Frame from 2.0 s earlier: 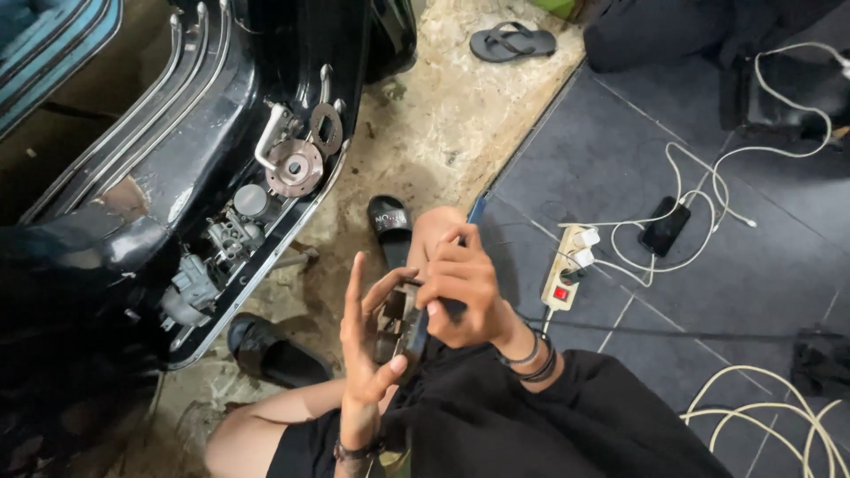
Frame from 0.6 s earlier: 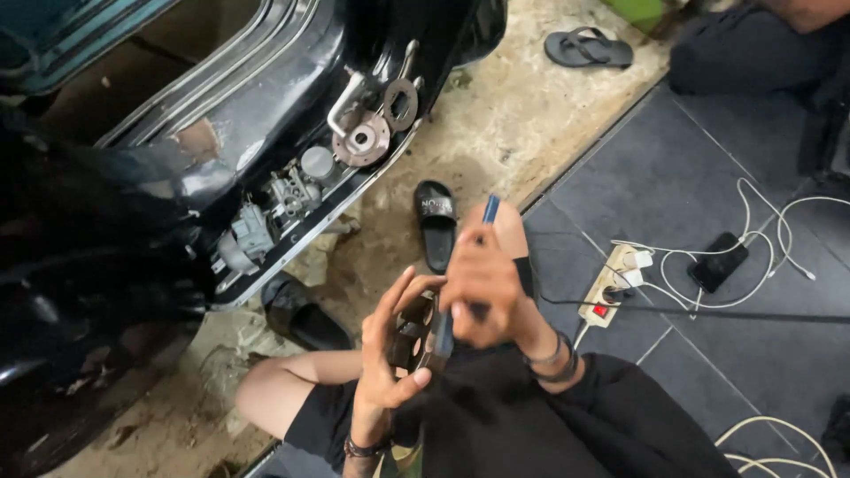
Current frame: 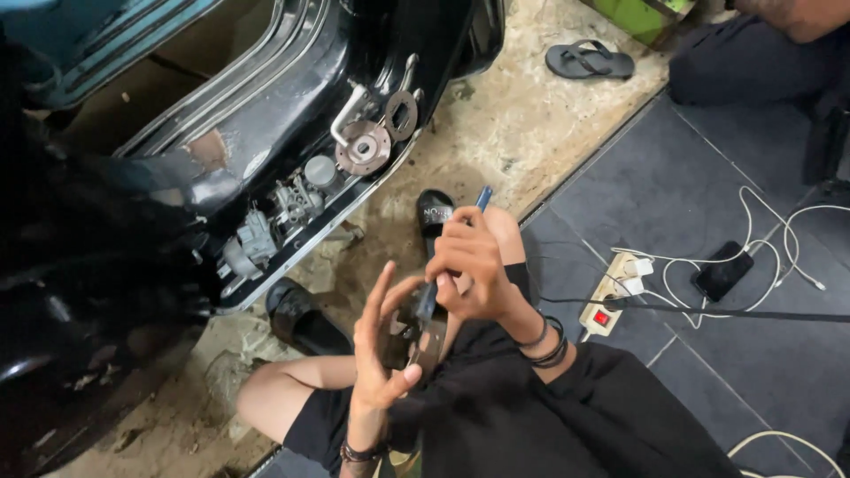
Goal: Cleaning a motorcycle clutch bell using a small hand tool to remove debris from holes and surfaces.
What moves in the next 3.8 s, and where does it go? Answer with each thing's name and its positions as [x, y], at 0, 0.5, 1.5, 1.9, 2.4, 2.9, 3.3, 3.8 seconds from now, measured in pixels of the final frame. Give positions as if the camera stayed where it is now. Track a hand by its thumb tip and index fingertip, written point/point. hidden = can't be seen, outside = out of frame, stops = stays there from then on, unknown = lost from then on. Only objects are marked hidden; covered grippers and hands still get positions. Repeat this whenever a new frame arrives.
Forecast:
perforated metal clutch bell: [408, 332] [405, 338] [339, 328] [346, 326] [386, 329] [397, 319] [408, 300] [432, 290]
small blue-handled brush: [453, 255] [436, 246] [414, 242] [424, 242] [427, 219] [440, 220] [454, 214] [468, 209]
left hand: [418, 368]/[392, 267] [438, 370]/[356, 275] [399, 339]/[295, 304] [405, 335]/[303, 307] [436, 344]/[350, 289] [441, 336]/[368, 264] [450, 311]/[373, 250] [477, 301]/[397, 239]
right hand: [439, 278]/[438, 284] [416, 255]/[414, 271] [388, 268]/[390, 278] [401, 260]/[404, 273] [404, 233]/[407, 247] [416, 238]/[419, 248] [434, 226]/[435, 239] [458, 213]/[455, 227]

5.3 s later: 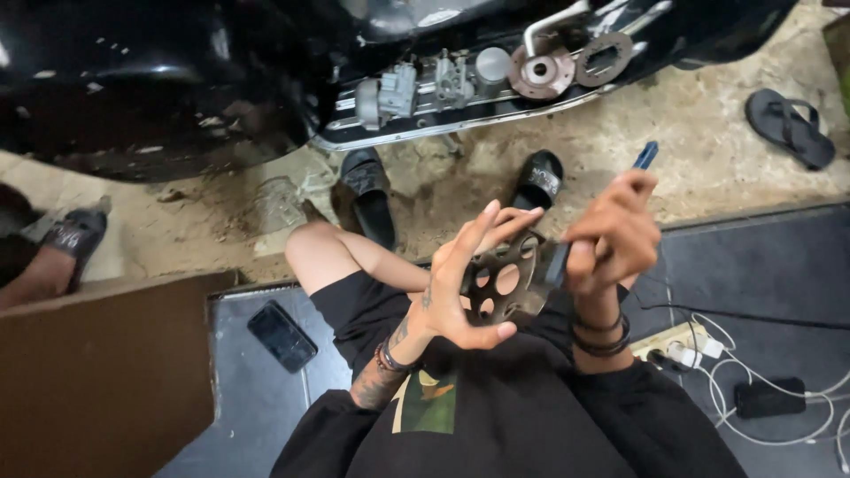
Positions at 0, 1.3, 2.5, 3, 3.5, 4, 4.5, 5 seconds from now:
perforated metal clutch bell: [506, 278] [438, 216] [440, 231] [453, 250] [456, 262] [434, 259] [419, 254] [425, 248]
small blue-handled brush: [600, 214] [576, 408] [589, 342] [516, 275] [531, 275] [508, 270] [491, 298] [493, 298]
left hand: [522, 331]/[500, 201] [387, 200]/[441, 176] [378, 202]/[447, 156] [409, 271]/[456, 169] [421, 292]/[468, 181] [389, 290]/[431, 175] [376, 292]/[408, 176] [373, 280]/[413, 163]
right hand: [577, 228]/[559, 239] [608, 364]/[498, 330] [589, 349]/[567, 307] [506, 266]/[504, 235] [522, 262]/[520, 230] [495, 264]/[487, 234] [474, 285]/[464, 259] [477, 284]/[466, 260]

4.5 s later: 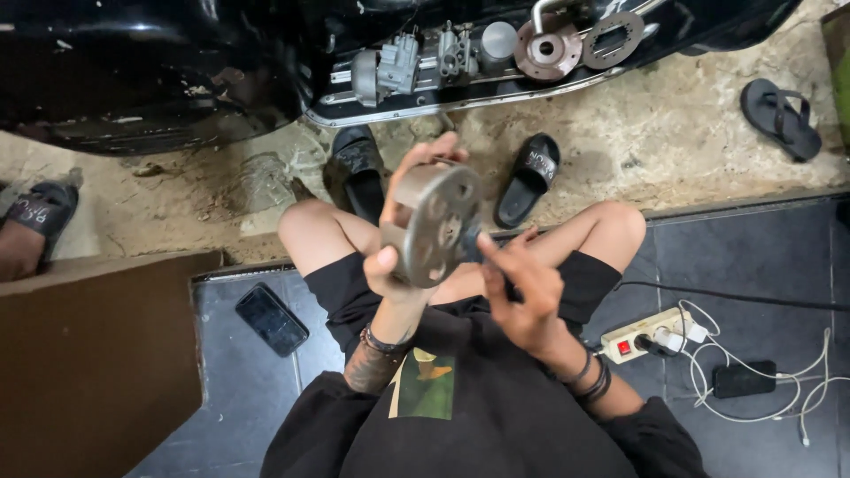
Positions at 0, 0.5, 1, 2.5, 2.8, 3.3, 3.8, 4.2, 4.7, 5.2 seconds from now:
perforated metal clutch bell: [434, 223] [441, 217] [448, 215] [483, 211] [488, 222] [482, 204] [492, 215] [486, 217] [501, 237] [511, 252]
small blue-handled brush: [502, 275] [504, 275] [525, 265] [545, 249] [561, 232] [568, 224] [544, 247] [541, 245] [570, 223] [569, 238]
left hand: [390, 258]/[427, 142] [388, 245]/[432, 130] [384, 232]/[442, 127] [439, 240]/[489, 131] [450, 258]/[499, 147] [438, 224]/[481, 125] [485, 259]/[501, 149] [483, 270]/[494, 149] [491, 297]/[518, 176] [485, 322]/[536, 198]
right hand: [485, 261]/[477, 234] [488, 260]/[479, 235] [510, 246]/[493, 232] [522, 232]/[525, 214] [546, 216]/[557, 192] [576, 224]/[588, 191] [540, 243]/[536, 214] [537, 239]/[533, 215] [553, 227]/[559, 200] [565, 247]/[582, 222]

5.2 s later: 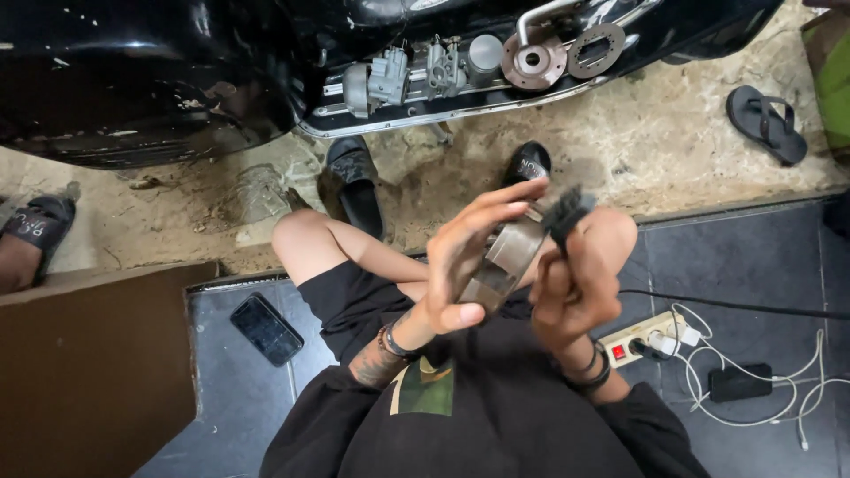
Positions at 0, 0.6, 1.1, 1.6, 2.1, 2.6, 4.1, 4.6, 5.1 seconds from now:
perforated metal clutch bell: [506, 259] [478, 243] [479, 242] [458, 236] [471, 236] [452, 239] [464, 220] [461, 225] [435, 239]
small blue-handled brush: [563, 244] [533, 252] [532, 247] [513, 268] [521, 259] [511, 272] [540, 221] [555, 222] [530, 240]
left hand: [482, 329]/[530, 205] [460, 300]/[495, 179] [467, 300]/[495, 178] [429, 281]/[461, 164] [421, 250]/[485, 162] [396, 246]/[465, 160] [425, 205]/[479, 147] [419, 214]/[477, 153] [384, 274]/[422, 172]
right hand: [559, 252]/[575, 228] [535, 259]/[539, 231] [536, 259]/[537, 230] [516, 267]/[498, 241] [525, 263]/[523, 239] [507, 276]/[504, 257] [478, 259]/[506, 252] [495, 252]/[517, 265] [511, 241]/[527, 236]

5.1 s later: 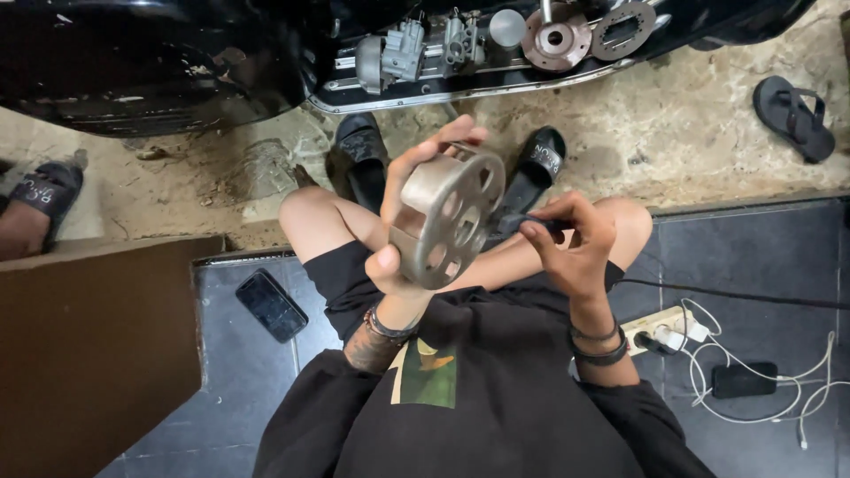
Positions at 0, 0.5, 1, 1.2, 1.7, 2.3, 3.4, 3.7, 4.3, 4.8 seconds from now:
perforated metal clutch bell: [449, 216] [453, 219] [461, 229] [462, 231] stops
small blue-handled brush: [542, 226] [582, 209] [542, 231] [537, 238] [551, 231] [556, 226] [550, 236] [558, 226] [565, 219] [555, 216]
left hand: [395, 250]/[438, 146] [389, 240]/[446, 148] [402, 262]/[456, 169] [405, 266]/[459, 171] [424, 283]/[474, 180] [421, 275]/[471, 176] [413, 276]/[470, 182] [414, 271]/[470, 177] [422, 278]/[474, 185] [418, 278]/[466, 179]
right hand: [522, 226]/[540, 222] [555, 205]/[577, 203] [527, 225]/[549, 225] [519, 237]/[546, 237] [536, 220]/[558, 221] [539, 212]/[564, 218] [535, 228]/[559, 229] [545, 214]/[569, 218] [556, 208]/[584, 207] [536, 208]/[545, 205]

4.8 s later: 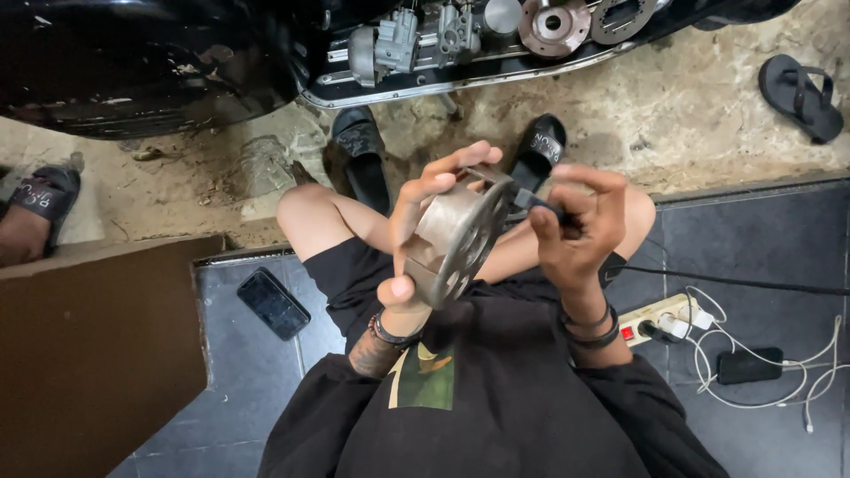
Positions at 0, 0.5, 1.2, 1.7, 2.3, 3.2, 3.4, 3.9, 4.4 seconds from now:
perforated metal clutch bell: [460, 236] [457, 237] [450, 239] [457, 244] [458, 245] [457, 244] [454, 242] [471, 241] [478, 248]
small blue-handled brush: [552, 212] [545, 217] [540, 231] [547, 228] [555, 214] [549, 228] [531, 241] [593, 190] [621, 162]
left hand: [408, 284]/[457, 180] [405, 286]/[448, 179] [398, 289]/[440, 185] [407, 296]/[453, 192] [409, 292]/[455, 190] [404, 293]/[451, 191] [399, 279]/[452, 186] [430, 282]/[488, 186] [435, 287]/[496, 191]
right hand: [533, 205]/[542, 201] [530, 212]/[601, 158] [518, 224]/[533, 216] [527, 219]/[546, 227] [536, 206]/[549, 206] [523, 219]/[540, 217] [513, 238]/[524, 230] [542, 201]/[558, 189] [564, 175]/[580, 163]

